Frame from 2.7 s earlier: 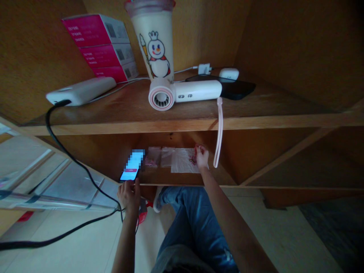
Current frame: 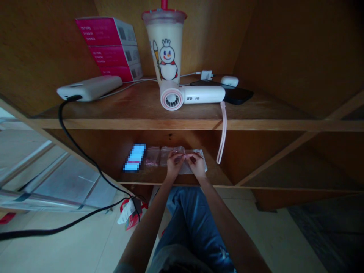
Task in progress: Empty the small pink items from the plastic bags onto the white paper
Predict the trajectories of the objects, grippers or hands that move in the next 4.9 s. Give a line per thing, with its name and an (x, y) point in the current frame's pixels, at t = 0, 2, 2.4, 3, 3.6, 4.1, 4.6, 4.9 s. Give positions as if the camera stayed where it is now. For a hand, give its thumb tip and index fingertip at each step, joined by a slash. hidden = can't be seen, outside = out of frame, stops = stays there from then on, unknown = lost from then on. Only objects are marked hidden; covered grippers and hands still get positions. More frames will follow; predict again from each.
small clear plastic bag: (179, 155) (181, 151) (179, 153) (175, 156) (173, 152) (173, 153) (178, 154) (183, 147)
left hand: (184, 156)/(184, 156) (178, 152)/(175, 144) (172, 153)/(172, 149) (169, 150)/(171, 143) (169, 154)/(169, 149) (174, 159)/(172, 150) (185, 164)/(180, 151) (193, 167)/(187, 152)
right hand: (186, 157)/(185, 157) (191, 148)/(185, 151) (186, 149)/(183, 152) (181, 153)/(180, 160) (180, 145)/(178, 152) (179, 147)/(178, 150) (203, 158)/(206, 158) (201, 158)/(202, 159)

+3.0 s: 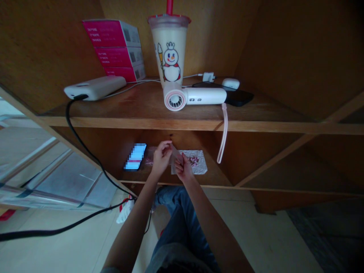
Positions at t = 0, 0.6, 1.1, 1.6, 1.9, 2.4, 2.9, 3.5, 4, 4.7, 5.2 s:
small clear plastic bag: (176, 155) (174, 152) (173, 153) (179, 154) (184, 147) (182, 147) (189, 145) (188, 146) (188, 146) (174, 154) (168, 156)
left hand: (170, 150)/(172, 143) (170, 154)/(170, 149) (174, 159)/(173, 150) (186, 164)/(181, 151) (193, 168)/(187, 152) (192, 164)/(186, 149) (198, 162)/(193, 148) (195, 161)/(190, 150) (195, 161)/(191, 150) (170, 162)/(170, 157) (175, 167)/(169, 157)
right hand: (182, 153)/(180, 160) (181, 145)/(178, 152) (179, 147)/(178, 151) (203, 158)/(206, 159) (201, 159)/(202, 159) (201, 157)/(199, 154) (201, 157)/(199, 153) (202, 155)/(198, 151) (203, 154)/(199, 151) (193, 158)/(190, 159) (190, 162)/(189, 156)

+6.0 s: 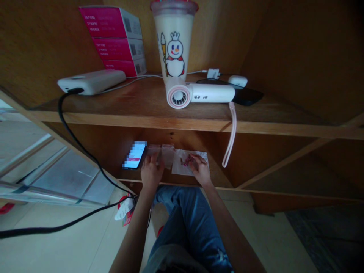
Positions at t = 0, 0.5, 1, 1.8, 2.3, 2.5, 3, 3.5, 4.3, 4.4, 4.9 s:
small clear plastic bag: (152, 152) (152, 152) (152, 152) (152, 152) (152, 154) (153, 154) (181, 155) (188, 156) (190, 157) stops
left hand: (162, 162)/(158, 153) (165, 155)/(164, 153) (171, 148)/(168, 142) (177, 154)/(177, 146) (155, 157)/(155, 155) (154, 156)/(155, 155) (172, 150)/(175, 148) (184, 153)/(181, 147) (192, 160)/(193, 159) (192, 160)/(194, 159) (193, 162)/(194, 163)
right hand: (191, 163)/(190, 155) (192, 162)/(191, 156) (193, 161)/(192, 156) (195, 159)/(194, 154) (194, 160)/(193, 153) (194, 160)/(193, 153) (197, 159)/(194, 159) (197, 159)/(195, 160) (193, 162)/(194, 163) (193, 162)/(194, 163) (195, 160)/(193, 160)

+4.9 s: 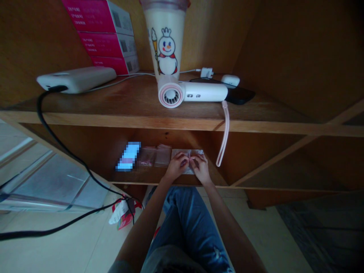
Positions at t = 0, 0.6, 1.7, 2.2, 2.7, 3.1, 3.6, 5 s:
small clear plastic bag: (187, 157) (186, 158) (181, 155) (186, 155) (186, 154) (182, 157) (180, 155) (162, 154)
left hand: (188, 162)/(190, 162) (184, 161)/(183, 163) (179, 156)/(178, 153) (175, 156)/(174, 150) (179, 155)/(177, 151) (178, 153)/(174, 145) (173, 154)/(168, 146) (136, 153)/(128, 145)
right hand: (191, 160)/(189, 159) (191, 161)/(190, 160) (188, 155)/(188, 159) (197, 151)/(189, 153) (194, 152)/(189, 155) (192, 152)/(190, 160) (194, 149)/(195, 156) (193, 151)/(192, 158)

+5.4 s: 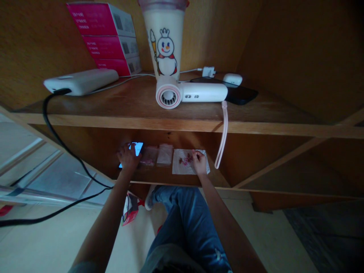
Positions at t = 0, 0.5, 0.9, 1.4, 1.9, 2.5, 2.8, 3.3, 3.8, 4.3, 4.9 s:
small clear plastic bag: (149, 155) (149, 155) (150, 155) (149, 149) (189, 153) (182, 152) (182, 153) (180, 155) (183, 156) stops
left hand: (139, 153)/(134, 145) (141, 152)/(138, 145) (153, 157)/(150, 156) (147, 148)/(148, 148) (188, 158)/(185, 153) (176, 151)/(172, 146) (181, 154)/(180, 151) (183, 155)/(184, 155) (183, 158)/(184, 159) (179, 155)/(179, 156) (179, 154)/(177, 150)
right hand: (194, 151)/(194, 159) (196, 150)/(195, 159) (195, 150)/(194, 156) (193, 151)/(191, 153) (200, 150)/(193, 153) (191, 153)/(190, 152) (189, 153)/(187, 154) (185, 157)/(185, 159) (186, 155)/(185, 159) (191, 155)/(190, 153) (193, 151)/(188, 154)

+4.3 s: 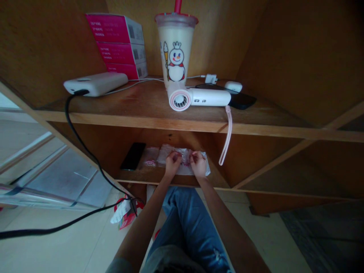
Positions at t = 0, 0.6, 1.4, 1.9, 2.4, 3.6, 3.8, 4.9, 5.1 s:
small clear plastic bag: (185, 157) (188, 157) (184, 154) (183, 155) (180, 158) (168, 152) (169, 151) (167, 154) (167, 154)
left hand: (180, 156)/(181, 157) (182, 155)/(179, 151) (176, 157)/(176, 152) (177, 157)/(176, 152) (172, 157)/(174, 154) (169, 157)/(163, 153) (174, 153)/(169, 146) stops
right hand: (192, 156)/(191, 155) (194, 152)/(190, 155) (192, 152)/(187, 154) (191, 154)/(189, 156) (188, 154)/(188, 160) (201, 148)/(199, 155) (200, 148)/(199, 155) (196, 149)/(196, 157) (195, 149)/(197, 157)

